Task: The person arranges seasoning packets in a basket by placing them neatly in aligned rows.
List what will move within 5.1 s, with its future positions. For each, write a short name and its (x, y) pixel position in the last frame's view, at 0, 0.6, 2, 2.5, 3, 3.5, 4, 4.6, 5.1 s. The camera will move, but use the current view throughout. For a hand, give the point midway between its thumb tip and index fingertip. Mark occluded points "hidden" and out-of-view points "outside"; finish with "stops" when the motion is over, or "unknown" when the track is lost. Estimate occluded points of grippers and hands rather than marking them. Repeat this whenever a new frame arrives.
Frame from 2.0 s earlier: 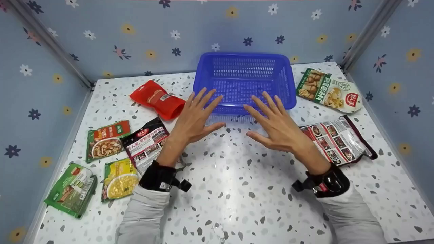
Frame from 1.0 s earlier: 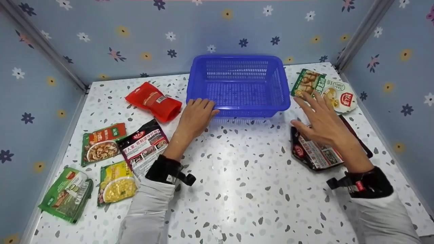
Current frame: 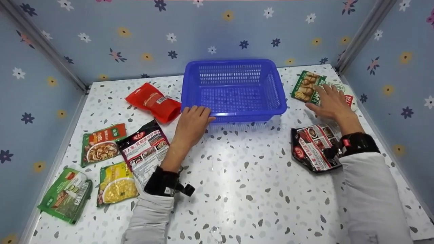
green and white mushroom soup packet: (322, 92) (323, 92) (327, 88) (338, 80) (329, 70) (312, 62) (277, 67) (260, 77) (234, 112)
left hand: (207, 113) (208, 113) (208, 113) (207, 113) (207, 113) (208, 111) (208, 111) (212, 97) (197, 89)
right hand: (305, 92) (310, 95) (322, 95) (346, 84) (339, 80) (316, 79) (288, 73) (273, 84) (253, 102)

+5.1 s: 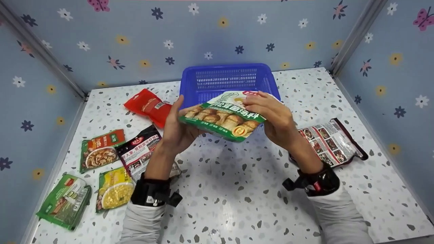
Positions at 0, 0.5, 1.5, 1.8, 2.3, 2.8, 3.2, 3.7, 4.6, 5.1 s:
green and white mushroom soup packet: (229, 114) (231, 116) (228, 93) (237, 98) (246, 108) (248, 108) (267, 93) (281, 83) (283, 70) (274, 60)
left hand: (193, 93) (204, 108) (198, 99) (202, 104) (211, 110) (210, 109) (196, 100) (205, 113) (204, 117) (204, 117)
right hand: (248, 105) (241, 110) (271, 83) (262, 87) (253, 95) (255, 95) (276, 84) (291, 77) (289, 65) (276, 52)

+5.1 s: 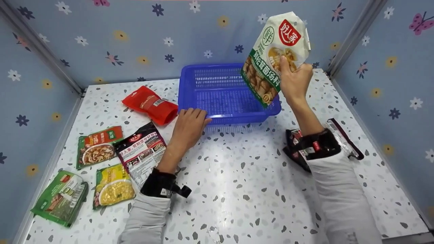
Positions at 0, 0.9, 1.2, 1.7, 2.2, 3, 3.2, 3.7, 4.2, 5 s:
green and white mushroom soup packet: (275, 59) (263, 76) (260, 78) (265, 78) (265, 78) (269, 78) stops
right hand: (277, 51) (262, 71) (260, 75) (262, 75) (262, 75) (271, 65) (274, 65) (280, 66) (296, 75) (296, 117)

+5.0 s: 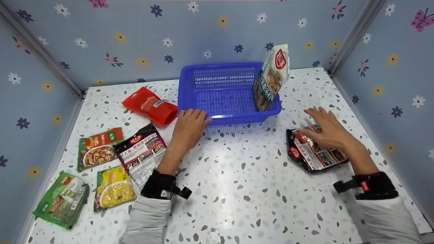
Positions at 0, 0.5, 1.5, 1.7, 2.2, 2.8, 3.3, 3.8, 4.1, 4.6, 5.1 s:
black and red fish seasoning packet: (323, 144) (323, 145) (324, 146) (320, 147) (304, 147) (274, 122) (254, 96) (252, 89) (253, 88) (245, 94) (243, 95)
left hand: (204, 115) (204, 116) (204, 115) (204, 115) (204, 115) (205, 114) (205, 114) (206, 105) (216, 102) (233, 115) (233, 114)
right hand: (297, 117) (298, 129) (304, 132) (303, 131) (296, 128) (279, 104) (268, 81) (266, 77) (266, 78) (260, 83) (258, 84)

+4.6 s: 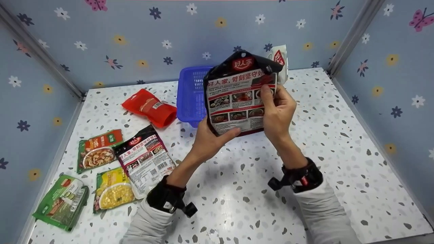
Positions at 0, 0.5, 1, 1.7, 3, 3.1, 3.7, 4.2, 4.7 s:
black and red fish seasoning packet: (241, 95) (240, 97) (237, 96) (208, 82) (236, 96) (236, 96) (235, 97) (242, 90) (266, 78)
left hand: (231, 116) (231, 115) (227, 113) (204, 99) (209, 106) unknown
right hand: (257, 84) (256, 85) (254, 83) (250, 80) (232, 97) (233, 97) (237, 97) (244, 93) (267, 80)

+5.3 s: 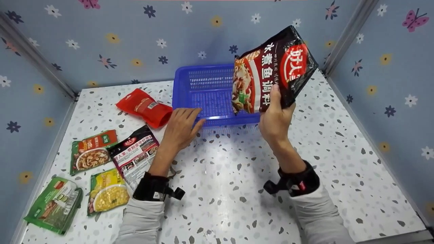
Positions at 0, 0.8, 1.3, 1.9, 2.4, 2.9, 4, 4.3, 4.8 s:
black and red fish seasoning packet: (271, 73) (270, 64) (256, 65) (250, 77) (250, 82) stops
right hand: (271, 75) (268, 65) (253, 60) (246, 71) (246, 77) (246, 79) (243, 83) (243, 80) (247, 74)

